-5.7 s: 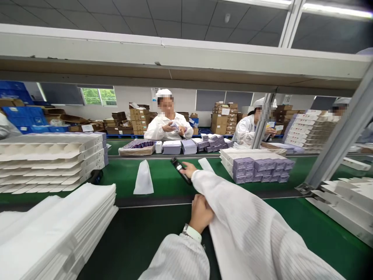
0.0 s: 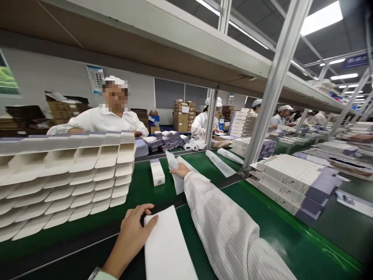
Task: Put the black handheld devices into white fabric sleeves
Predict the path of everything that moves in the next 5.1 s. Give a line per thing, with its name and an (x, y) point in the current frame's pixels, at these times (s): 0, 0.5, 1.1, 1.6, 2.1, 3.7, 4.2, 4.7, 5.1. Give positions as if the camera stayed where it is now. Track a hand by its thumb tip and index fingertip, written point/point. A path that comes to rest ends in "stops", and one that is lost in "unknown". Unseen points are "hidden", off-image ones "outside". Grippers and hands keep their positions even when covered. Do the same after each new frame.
white fabric sleeve: (176, 173) (218, 165) stops
black handheld device: hidden hidden hidden hidden hidden hidden outside (63, 171) (166, 155)
white fabric sleeve: (168, 247) (168, 247) outside outside outside outside (164, 262) (157, 246) (175, 256)
left hand: (157, 215)/(155, 209) (155, 217)/(155, 216) (160, 220)/(158, 206) (162, 217)/(161, 204) (160, 213)/(153, 224) (159, 217)/(156, 222) unknown
right hand: (171, 171)/(175, 166) (161, 213)/(160, 205) (163, 212)/(163, 208) (165, 211)/(162, 209) (163, 222)/(168, 219) (164, 206)/(166, 214) outside/(19, 206) (78, 180)/(97, 153) (163, 153)/(170, 136)

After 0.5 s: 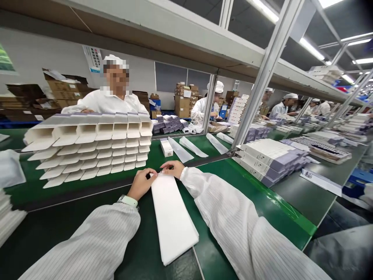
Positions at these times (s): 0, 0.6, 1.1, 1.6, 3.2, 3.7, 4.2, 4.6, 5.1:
black handheld device: hidden hidden outside outside outside (47, 167) (101, 134) (166, 124) (159, 125)
white fabric sleeve: (173, 215) (173, 213) (176, 214) (172, 209) (173, 203) (170, 196) (168, 190) (170, 187) (161, 176)
left hand: (159, 174)/(158, 174) (162, 175)/(161, 168) (163, 173)/(163, 166) (162, 171)/(157, 178) (162, 172)/(159, 175) unknown
right hand: (163, 172)/(162, 168) (164, 172)/(164, 170) (166, 171)/(164, 170) (164, 177)/(168, 176) (165, 167)/(166, 173) (59, 183)/(66, 160) (106, 144)/(114, 127) (164, 127)/(170, 116) (158, 137)/(154, 138)

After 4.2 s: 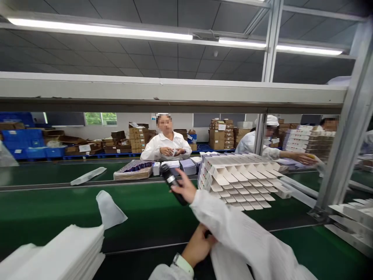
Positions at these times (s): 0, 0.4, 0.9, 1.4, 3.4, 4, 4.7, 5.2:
black handheld device: (174, 184) (251, 188) (257, 198) hidden hidden hidden hidden hidden
white fabric sleeve: (228, 263) (234, 266) (223, 246) (213, 233) (252, 190) stops
white fabric sleeve: hidden hidden hidden hidden hidden outside outside (252, 260)
left hand: (219, 231)/(219, 226) (229, 221)/(227, 227) (223, 194)/(220, 198) (219, 188)/(216, 190) (257, 258)/(254, 240) (219, 235)/(218, 228) unknown
right hand: (170, 189)/(176, 170) (231, 179)/(231, 163) (232, 196)/(221, 193) (235, 196)/(218, 187) (225, 223)/(220, 223) (221, 235)/(217, 230) (220, 234)/(215, 223) (221, 227)/(223, 222)

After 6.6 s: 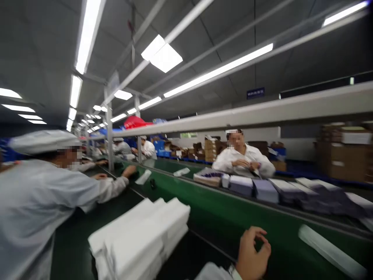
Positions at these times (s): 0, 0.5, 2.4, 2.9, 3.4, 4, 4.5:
left hand: (270, 246)/(268, 234) outside outside unknown
right hand: (271, 248)/(262, 242) outside outside outside outside outside outside

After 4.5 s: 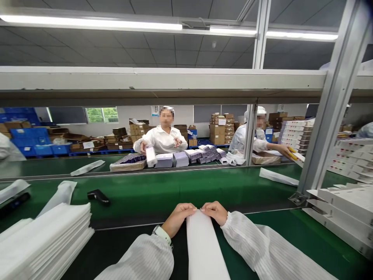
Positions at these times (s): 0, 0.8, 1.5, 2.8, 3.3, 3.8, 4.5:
black handheld device: (99, 197) (99, 197) (99, 197) (99, 197) (162, 178) (226, 175) (228, 180)
white fabric sleeve: (205, 247) (210, 248) (211, 249) (191, 242) (191, 233) (206, 247) (210, 247)
right hand: (201, 209)/(210, 218) (201, 211)/(210, 219) (200, 212)/(207, 220) (172, 194)/(173, 191) (167, 187)/(168, 179) (226, 175)/(235, 159) (228, 182)/(231, 171)

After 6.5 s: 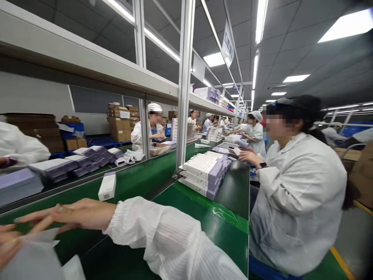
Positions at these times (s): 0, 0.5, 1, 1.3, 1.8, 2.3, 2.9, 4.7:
white fabric sleeve: (35, 257) hidden (57, 223) (28, 236) stops

